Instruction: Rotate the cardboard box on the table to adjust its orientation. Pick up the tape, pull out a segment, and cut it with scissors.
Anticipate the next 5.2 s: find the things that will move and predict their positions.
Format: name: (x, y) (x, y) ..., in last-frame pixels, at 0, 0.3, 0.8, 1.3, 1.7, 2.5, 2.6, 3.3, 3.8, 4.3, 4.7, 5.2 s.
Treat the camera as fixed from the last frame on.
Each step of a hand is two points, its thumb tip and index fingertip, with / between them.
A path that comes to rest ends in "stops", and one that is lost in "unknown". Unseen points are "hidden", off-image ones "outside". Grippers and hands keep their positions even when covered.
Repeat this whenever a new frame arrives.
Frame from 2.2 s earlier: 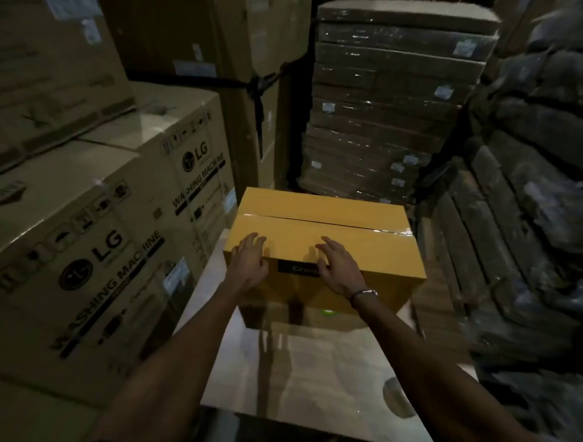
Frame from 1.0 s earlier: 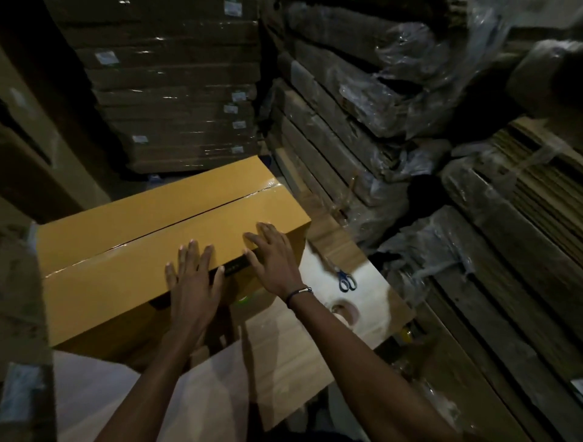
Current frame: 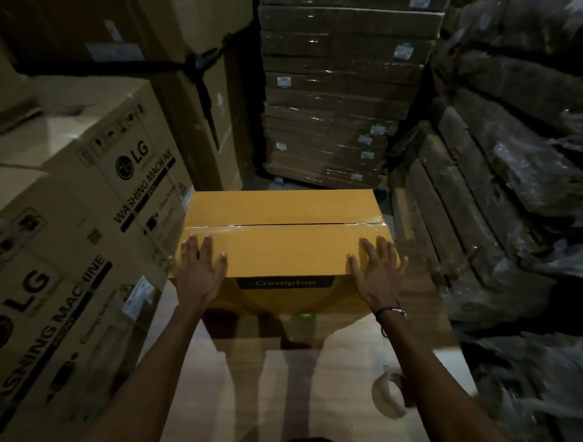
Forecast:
yellow cardboard box: (287, 248) (285, 247) (334, 209) (326, 207) (298, 196) (301, 197) (299, 196) (304, 191) (303, 193) (296, 193) stops
left hand: (222, 254)/(207, 238) (217, 252)/(200, 237) (262, 242)/(246, 231) (274, 153)/(279, 141) (238, 116)/(243, 118) (227, 148)/(226, 137) (225, 145)/(216, 114) (254, 178)/(247, 148) (250, 186)/(241, 149) (303, 260)/(310, 249) (359, 337)/(367, 326) (383, 352)/(396, 349)
right hand: (352, 254)/(364, 240) (359, 250)/(382, 239) (396, 165)/(426, 135) (262, 130)/(301, 99) (277, 130)/(270, 128) (297, 167)/(325, 142) (286, 178)/(314, 146) (274, 181)/(283, 150) (287, 197)/(308, 157) (370, 286)/(378, 273) (412, 390)/(429, 379) (381, 396)/(411, 368)

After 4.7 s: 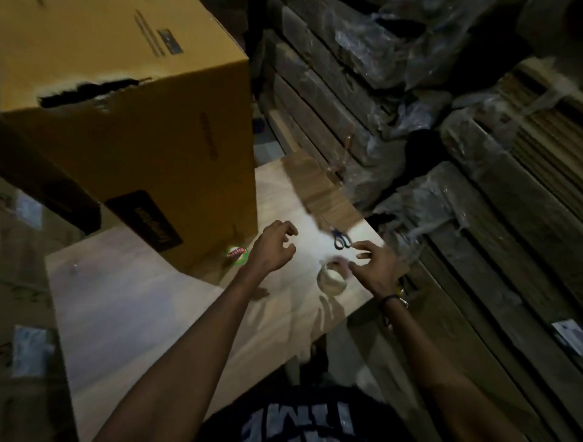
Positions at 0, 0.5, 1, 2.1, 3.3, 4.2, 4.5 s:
roll of clear tape: (333, 275) (331, 273) (330, 264) (296, 240) (301, 231) (309, 229) (312, 231)
left hand: (292, 248)/(294, 236) (315, 252)/(323, 244) (315, 251)/(320, 251) (294, 211)/(291, 213) (306, 181)/(300, 182) (318, 198)/(312, 198) (316, 203)/(310, 202)
right hand: (345, 264)/(353, 249) (326, 284)/(338, 252) (328, 275)/(329, 249) (287, 239)/(288, 226) (290, 225)/(295, 227) (348, 243)/(350, 240) (342, 237)/(346, 236)

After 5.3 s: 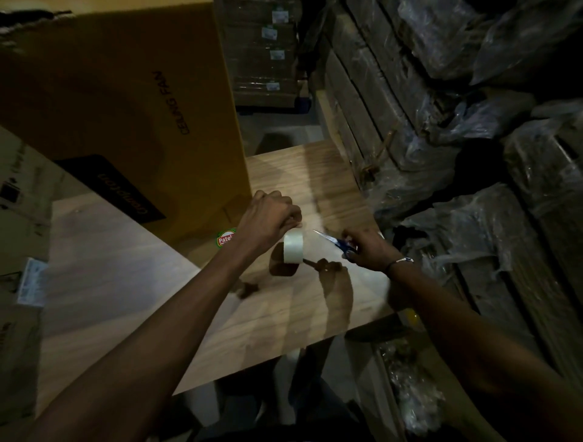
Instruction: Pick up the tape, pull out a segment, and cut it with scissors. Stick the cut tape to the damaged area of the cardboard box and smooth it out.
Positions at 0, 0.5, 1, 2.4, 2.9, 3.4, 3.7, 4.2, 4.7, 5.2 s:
roll of clear tape: (292, 246) (288, 252) (291, 250) (288, 252) (293, 240) (308, 230) stops
blue-handled scissors: (337, 242) (324, 252) (313, 250) (314, 248) (322, 244) (326, 249) stops
strip of clear tape: hidden hidden hidden hidden hidden hidden (262, 196) (206, 157) (98, 106) outside
left hand: (300, 220)/(298, 217) (299, 222)/(296, 219) (299, 223)/(296, 222) (295, 210)/(292, 207) (288, 216)/(284, 214) (269, 202)/(267, 203) (250, 190)/(250, 191) (175, 154)/(177, 153) (3, 102)/(16, 102) outside
right hand: (344, 256)/(347, 243) (332, 266)/(333, 251) (320, 261)/(319, 242) (322, 262)/(322, 250) (323, 252)/(323, 245) (328, 253)/(332, 240) (335, 234)/(334, 225) (267, 145)/(262, 153) (160, 83)/(162, 95) outside

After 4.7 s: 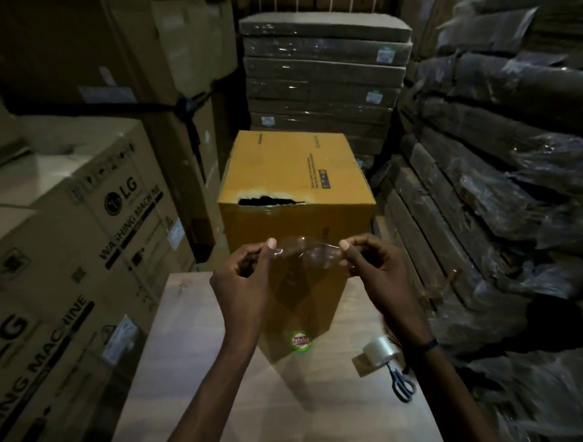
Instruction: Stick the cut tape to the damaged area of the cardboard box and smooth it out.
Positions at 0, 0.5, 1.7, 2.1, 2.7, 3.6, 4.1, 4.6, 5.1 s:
strip of clear tape: (308, 251) (261, 208) (267, 195) (269, 196) (269, 196) (268, 199) (272, 198) (272, 203) (270, 203)
left hand: (268, 243)/(268, 242) (214, 195)/(214, 194) (230, 184)/(227, 188) (234, 187)/(229, 192) (234, 187)/(228, 192) (233, 189)/(199, 181) (231, 181)/(201, 184) (234, 204)/(210, 193) (234, 203)/(216, 183)
right hand: (344, 244)/(340, 248) (301, 193)/(301, 199) (302, 183)/(305, 193) (304, 179)/(308, 188) (302, 183)/(306, 191) (299, 191)/(316, 192) (307, 186)/(318, 190) (305, 206)/(316, 197) (305, 204)/(312, 190)

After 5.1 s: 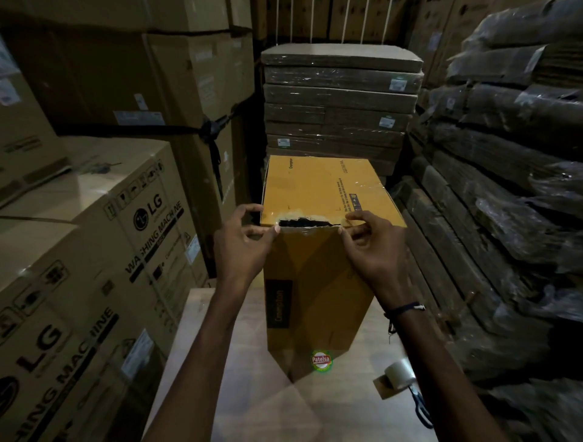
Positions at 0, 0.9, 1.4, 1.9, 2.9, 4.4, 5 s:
left hand: (276, 224)/(259, 205) (273, 228)/(264, 217) (306, 224)/(302, 204) (285, 233)/(270, 207) (299, 198)/(264, 181) (286, 212)/(274, 189) (278, 209)/(274, 191)
right hand: (342, 226)/(347, 214) (347, 232)/(352, 222) (314, 229)/(314, 211) (326, 236)/(334, 216) (323, 210)/(335, 202) (331, 210)/(342, 203) (338, 213)/(347, 200)

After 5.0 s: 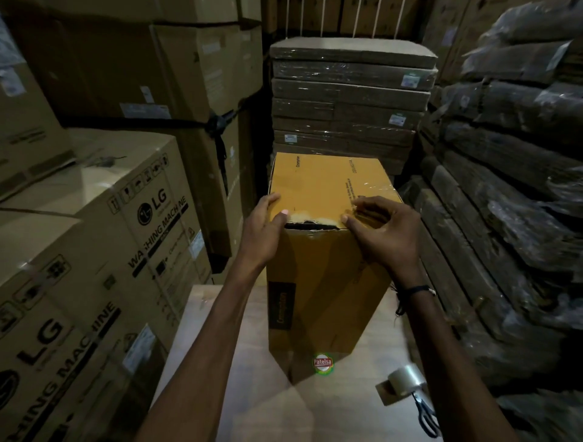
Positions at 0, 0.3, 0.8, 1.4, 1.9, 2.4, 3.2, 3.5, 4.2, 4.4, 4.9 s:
left hand: (283, 209)/(279, 190) (277, 209)/(278, 193) (295, 209)/(278, 194) (305, 209)/(278, 192) (285, 198)/(277, 190) (273, 206)/(278, 190) (286, 230)/(279, 201) (303, 231)/(275, 195) (313, 225)/(272, 192) (309, 234)/(272, 193) (306, 232)/(269, 190)
right hand: (345, 215)/(355, 202) (358, 214)/(356, 201) (335, 212)/(352, 203) (323, 205)/(347, 201) (338, 201)/(348, 203) (355, 212)/(351, 204) (338, 235)/(345, 203) (322, 226)/(348, 195) (319, 225)/(347, 196) (320, 237)/(346, 199) (324, 237)/(347, 199)

